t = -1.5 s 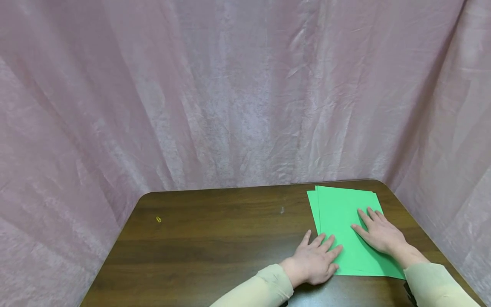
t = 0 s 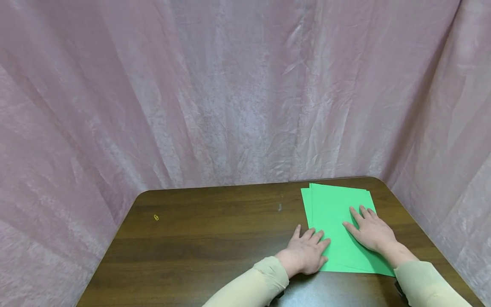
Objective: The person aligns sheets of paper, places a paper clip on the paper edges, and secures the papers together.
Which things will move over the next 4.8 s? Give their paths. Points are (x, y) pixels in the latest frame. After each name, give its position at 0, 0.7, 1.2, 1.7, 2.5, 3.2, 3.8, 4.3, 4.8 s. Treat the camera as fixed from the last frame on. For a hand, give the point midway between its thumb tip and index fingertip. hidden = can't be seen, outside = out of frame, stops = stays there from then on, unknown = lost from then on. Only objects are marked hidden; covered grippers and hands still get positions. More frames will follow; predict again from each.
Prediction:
stack of green paper sheets: (345, 226) (337, 227) (327, 228) (317, 229) (304, 231) (291, 232) (281, 233) (274, 234) (267, 234)
left hand: (328, 249) (322, 242) (312, 244) (301, 245) (286, 246) (273, 248) (264, 250) (258, 251) (250, 251)
right hand: (344, 216) (337, 217) (330, 222) (327, 232) (314, 233) unknown

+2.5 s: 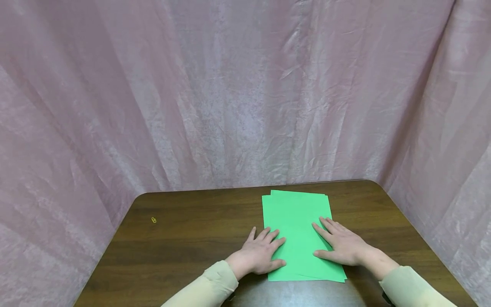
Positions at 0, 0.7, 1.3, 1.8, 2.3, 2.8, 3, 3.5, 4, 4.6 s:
stack of green paper sheets: (301, 234) (288, 235) (278, 236) (271, 237) (265, 237) stops
left hand: (283, 249) (270, 251) (262, 252) (255, 253) (247, 254) unknown

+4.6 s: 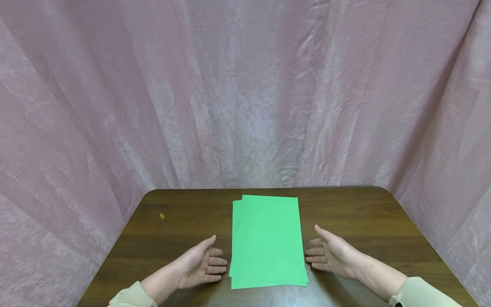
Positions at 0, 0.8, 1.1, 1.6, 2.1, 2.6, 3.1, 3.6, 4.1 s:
stack of green paper sheets: (268, 239) (266, 238) (265, 237) (264, 235) (264, 233) (265, 232) stops
right hand: (309, 234) (306, 242) (305, 243) (302, 243) (299, 244) unknown

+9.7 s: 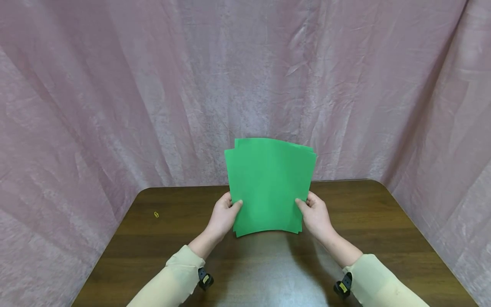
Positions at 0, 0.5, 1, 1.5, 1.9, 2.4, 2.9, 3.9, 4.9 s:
left hand: (240, 197) (243, 192) (243, 191) (242, 192) (242, 195) (240, 197) (237, 189) (235, 174) (240, 177)
right hand: (292, 196) (292, 193) (292, 194) (292, 195) (291, 195) (290, 194) (289, 195) (295, 180) (294, 183)

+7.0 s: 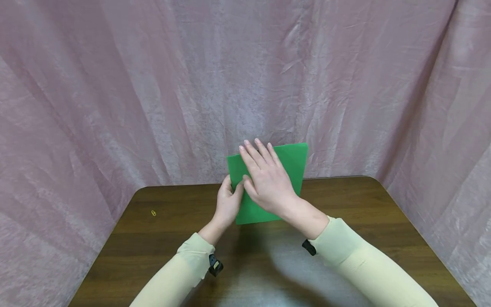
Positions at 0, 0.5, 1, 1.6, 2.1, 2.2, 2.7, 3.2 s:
right hand: (242, 161) (234, 163) (261, 155) (301, 149) (295, 172) (294, 176) (291, 183) (291, 186)

